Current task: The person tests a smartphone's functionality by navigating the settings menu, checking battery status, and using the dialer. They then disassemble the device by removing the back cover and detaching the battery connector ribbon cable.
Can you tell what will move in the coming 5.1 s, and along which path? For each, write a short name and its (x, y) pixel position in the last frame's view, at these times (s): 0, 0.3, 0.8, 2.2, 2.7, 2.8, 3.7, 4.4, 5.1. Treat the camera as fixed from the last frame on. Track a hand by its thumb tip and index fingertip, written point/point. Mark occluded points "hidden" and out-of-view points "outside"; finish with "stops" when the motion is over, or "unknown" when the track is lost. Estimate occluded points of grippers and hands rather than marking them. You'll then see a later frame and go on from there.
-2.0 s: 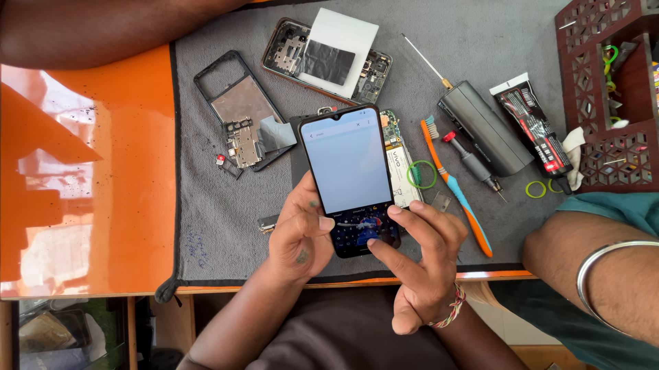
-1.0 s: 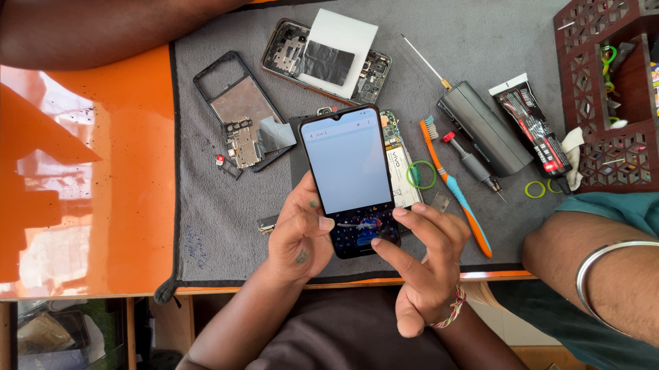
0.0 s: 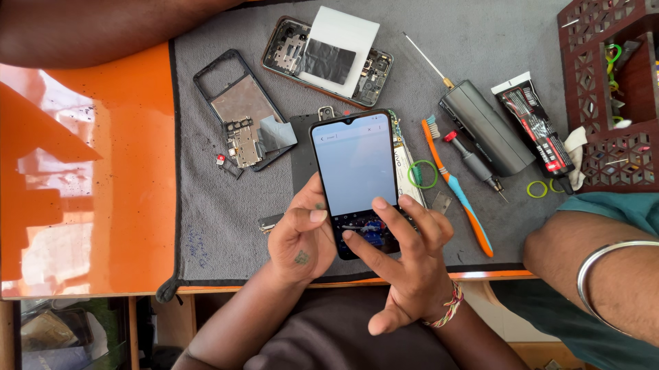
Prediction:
right hand: (375, 330)/(350, 235) (381, 324)/(359, 224) (382, 321)/(359, 227) (420, 315)/(386, 223) (427, 319)/(389, 235) (426, 320)/(389, 235) (411, 333)/(377, 235) (411, 334)/(377, 243) (418, 333)/(379, 244)

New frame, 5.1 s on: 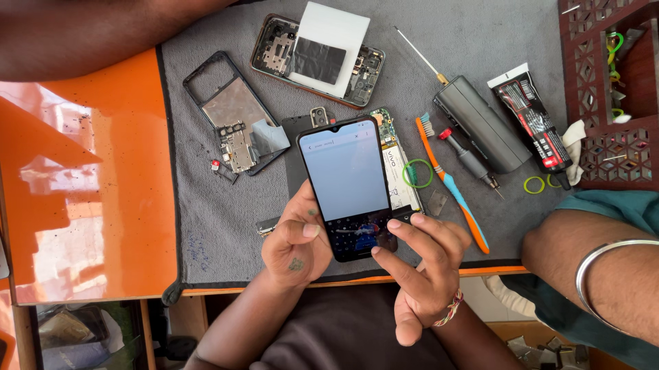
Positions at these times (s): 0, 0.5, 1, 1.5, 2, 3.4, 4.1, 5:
right hand: (412, 343)/(374, 248) (420, 334)/(385, 242) (416, 327)/(381, 230) (410, 311)/(385, 224) (391, 304)/(375, 210) (397, 283)/(380, 217) (392, 280)/(392, 223) (392, 275)/(382, 212)

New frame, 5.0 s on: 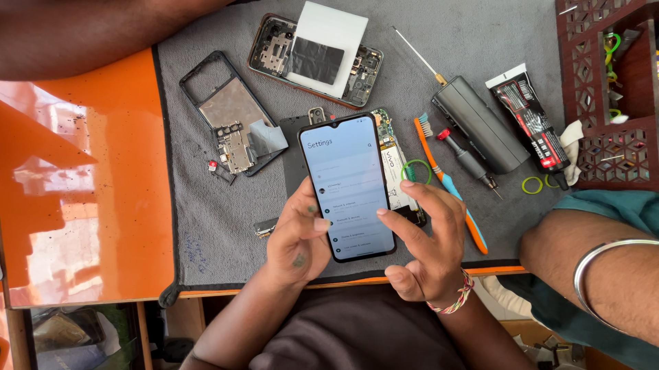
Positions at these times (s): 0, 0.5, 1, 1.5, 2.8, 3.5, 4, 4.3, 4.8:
left hand: (321, 227)/(344, 171) (297, 209)/(347, 169) (288, 207)/(351, 171) (274, 207)/(339, 166) (275, 209)/(346, 167) (272, 209)/(345, 167) (267, 209)/(340, 169) (274, 208)/(349, 169) (276, 211)/(347, 169)
right hand: (392, 272)/(382, 210) (403, 285)/(389, 208) (394, 273)/(386, 196) (391, 278)/(382, 210) (387, 291)/(371, 212) (387, 272)/(380, 194) (385, 291)/(375, 211) (391, 274)/(382, 189) outside/(437, 361)

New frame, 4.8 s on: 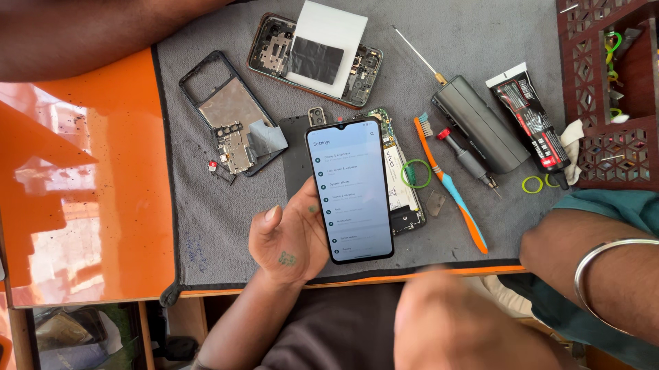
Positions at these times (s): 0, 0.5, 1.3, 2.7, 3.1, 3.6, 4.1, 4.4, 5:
left hand: (273, 210)/(346, 168) (276, 215)/(352, 172) (275, 211)/(349, 171) (270, 214)/(347, 173) (269, 216)/(345, 173) (272, 216)/(352, 168) (278, 218)/(354, 172) (276, 222)/(355, 173) (267, 225)/(349, 171)
right hand: outside/(435, 362) outside (384, 302)/(369, 206) (398, 331)/(373, 232) (403, 307)/(388, 233) (423, 272)/(423, 272) (416, 358)/(414, 346) (424, 352)/(420, 334) (441, 251)/(438, 228)

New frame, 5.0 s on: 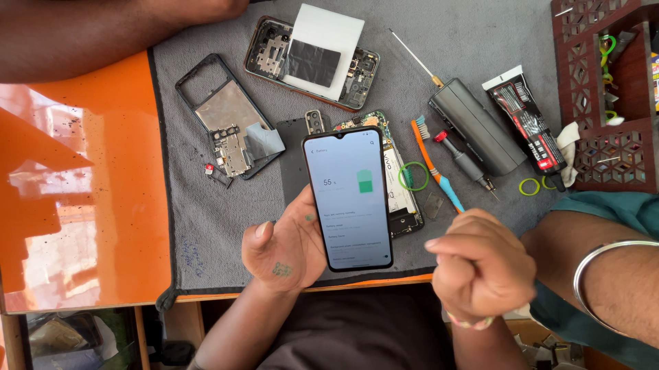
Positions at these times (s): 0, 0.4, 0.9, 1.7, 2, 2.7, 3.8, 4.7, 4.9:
right hand: (440, 252)/(437, 230) (406, 308)/(396, 225) (393, 299)/(374, 214) (379, 320)/(376, 241) (378, 327)/(371, 243) (386, 316)/(377, 227) (392, 265)/(410, 246) (383, 318)/(374, 239) (386, 311)/(377, 232)

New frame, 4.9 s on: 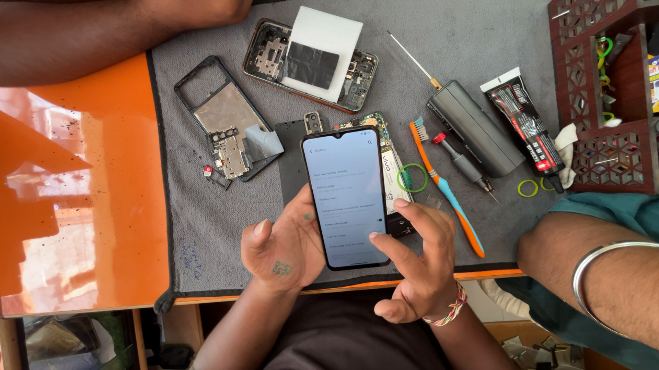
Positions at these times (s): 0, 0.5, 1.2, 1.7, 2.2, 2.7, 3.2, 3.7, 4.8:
right hand: (384, 312)/(374, 233) (381, 314)/(371, 219) (392, 334)/(376, 242) (393, 298)/(388, 216) (384, 326)/(371, 236) (395, 316)/(384, 235) (388, 348)/(374, 256) (396, 329)/(381, 239) (386, 326)/(375, 245)

